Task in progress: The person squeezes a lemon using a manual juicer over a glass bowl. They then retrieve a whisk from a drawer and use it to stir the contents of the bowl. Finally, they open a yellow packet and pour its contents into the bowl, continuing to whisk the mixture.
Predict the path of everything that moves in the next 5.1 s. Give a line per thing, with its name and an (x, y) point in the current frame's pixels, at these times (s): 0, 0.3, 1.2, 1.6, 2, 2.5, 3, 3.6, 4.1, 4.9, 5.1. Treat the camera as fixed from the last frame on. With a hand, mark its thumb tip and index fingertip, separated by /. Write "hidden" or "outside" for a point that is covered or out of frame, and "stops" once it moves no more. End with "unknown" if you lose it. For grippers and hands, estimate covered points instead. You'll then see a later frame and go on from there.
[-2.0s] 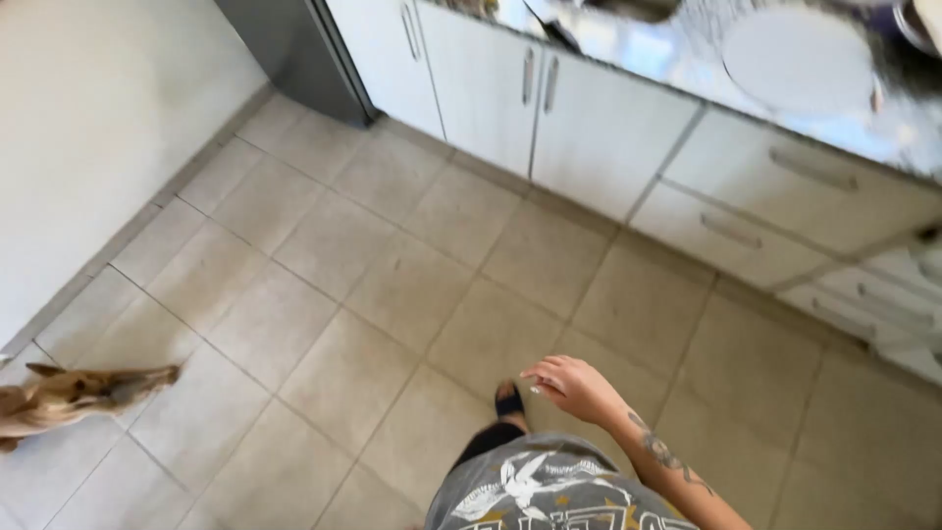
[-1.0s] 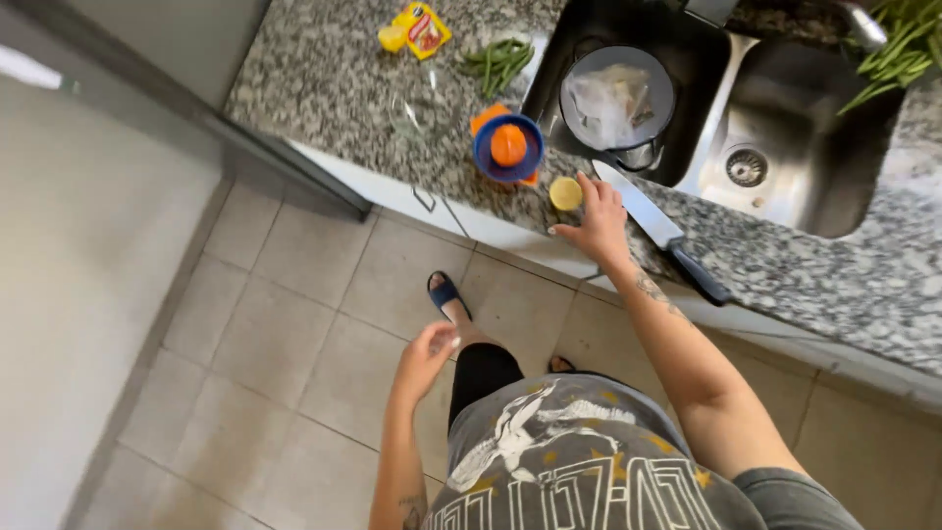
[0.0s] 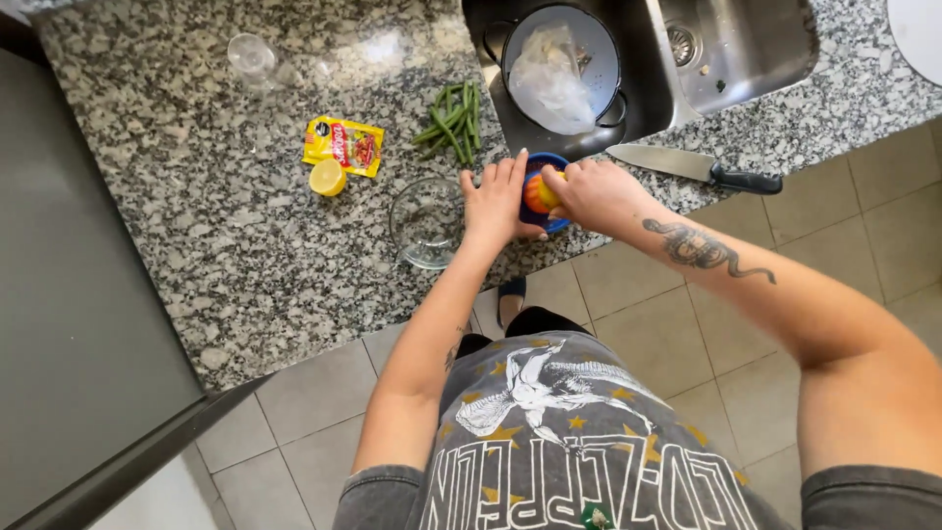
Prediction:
right hand: (555, 215)/(551, 170) (549, 212)/(548, 169) (536, 205)/(550, 149) (566, 212)/(552, 186) (530, 197)/(539, 167) (530, 194)/(536, 163) (534, 203)/(536, 163) (562, 209)/(546, 176) (551, 210)/(544, 179) (535, 205)/(546, 173) (542, 207)/(539, 177)

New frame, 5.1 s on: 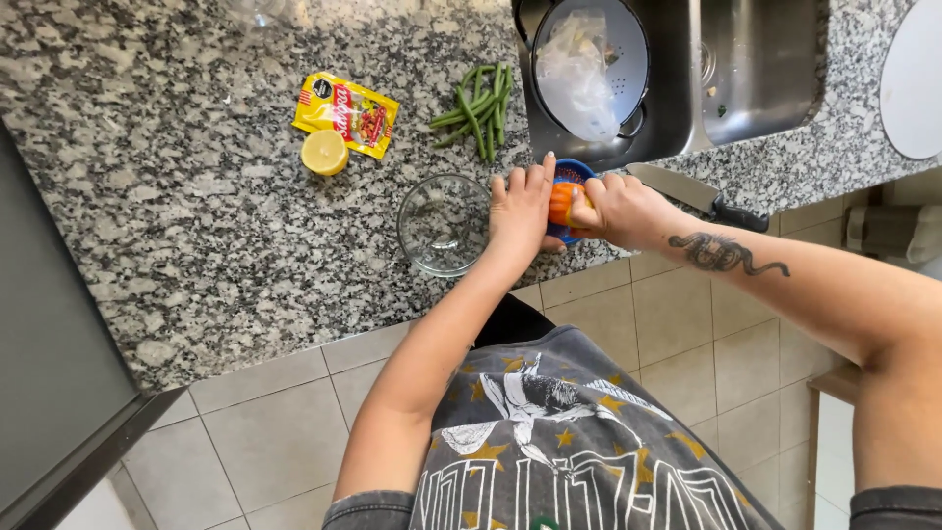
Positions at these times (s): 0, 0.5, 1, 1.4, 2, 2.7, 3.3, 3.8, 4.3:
right hand: (572, 224)/(578, 194) (570, 176)/(588, 191) (570, 223)/(584, 187) (556, 207)/(596, 188) (576, 221)/(584, 198) (562, 190)/(588, 195) (561, 203)/(590, 191) (567, 185)/(591, 188) (564, 227)/(582, 188)

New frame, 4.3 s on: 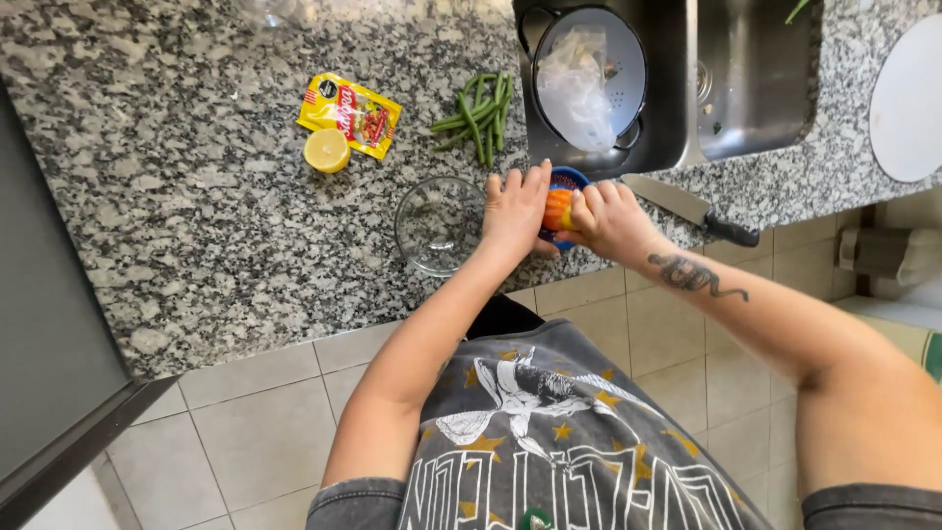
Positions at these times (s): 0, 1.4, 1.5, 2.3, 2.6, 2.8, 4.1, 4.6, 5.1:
lemon half: (571, 212) (565, 202) (569, 204) (568, 208) (573, 194) (569, 197) (564, 201) (565, 193) (569, 207)
right hand: (558, 229)/(575, 192) (563, 226)/(577, 202) (549, 207)/(587, 201) (560, 227)/(586, 199) (562, 212)/(583, 206) (555, 211)/(583, 205) (578, 227)/(563, 204) (545, 202)/(575, 193) (562, 236)/(580, 204)

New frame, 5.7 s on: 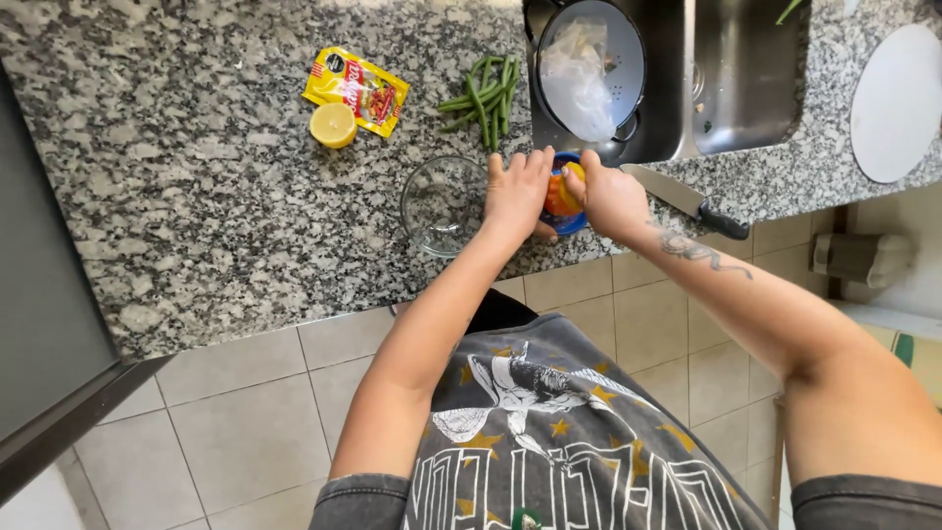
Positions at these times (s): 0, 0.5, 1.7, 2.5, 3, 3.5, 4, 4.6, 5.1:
lemon half: (574, 177) (575, 200) (573, 192) (573, 192) (565, 189) (567, 189) (566, 185) (574, 192) (564, 181)
right hand: (560, 176)/(586, 178) (578, 218)/(579, 182) (564, 214)/(581, 177) (573, 210)/(582, 184) (567, 207)/(575, 189) (560, 195)/(585, 187) stops

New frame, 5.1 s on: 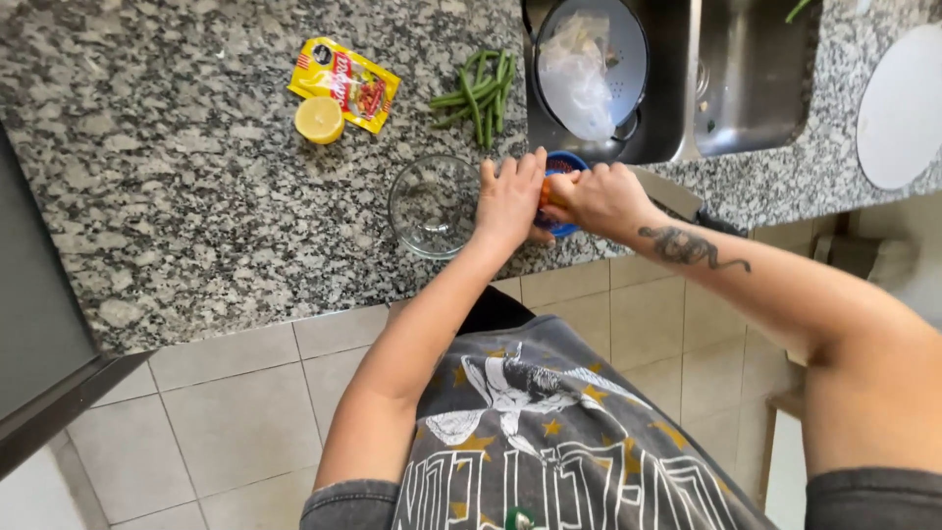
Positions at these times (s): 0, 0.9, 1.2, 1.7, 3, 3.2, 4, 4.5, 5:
lemon half: (559, 190) (565, 205) (560, 195) (567, 191) (570, 201) (566, 201) (562, 172) (627, 190) (616, 85)
left hand: (541, 251)/(539, 158) (542, 249)/(539, 159) (541, 251)/(540, 159) (543, 249)/(538, 159) (542, 248)/(541, 157) (542, 250)/(540, 159) (543, 248)/(543, 157) (556, 251)/(556, 151) (458, 266)/(427, 239)
right hand: (557, 205)/(574, 185) (556, 225)/(576, 187) (551, 208)/(580, 190) (560, 209)/(587, 181) (567, 234)/(586, 193) (571, 228)/(585, 187) (570, 160)/(585, 178) (674, 231)/(676, 176) (665, 137)/(711, 85)

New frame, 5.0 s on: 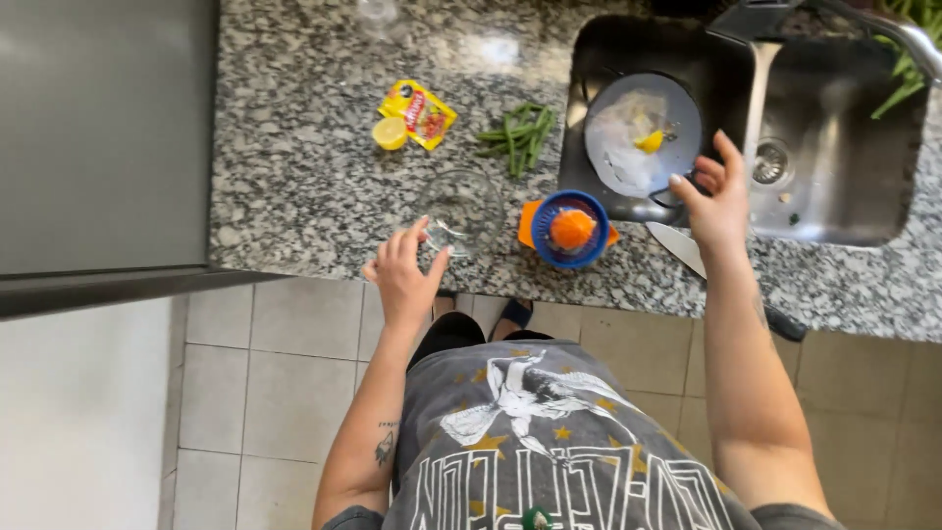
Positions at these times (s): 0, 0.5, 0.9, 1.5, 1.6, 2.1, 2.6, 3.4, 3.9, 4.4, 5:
lemon half: (390, 132) (396, 129) (468, 177) (541, 342) (538, 334) (610, 263) (583, 244) (581, 237) (581, 234) (583, 232) (583, 242)
left hand: (449, 250)/(428, 220) (412, 156)/(396, 114) (474, 213)/(488, 163) (528, 368)/(569, 340) (528, 359)/(573, 329) (526, 255)/(574, 180) (535, 270)/(589, 193) stops
right hand: (674, 182)/(722, 138) (665, 321)/(682, 314) (587, 371)/(588, 362) (549, 362)/(547, 325) (549, 346)/(545, 316) (584, 269)/(625, 245) (572, 266)/(603, 236) (565, 246)/(601, 228) (559, 237)/(603, 221) (563, 235)/(605, 215) (575, 272)/(591, 232)

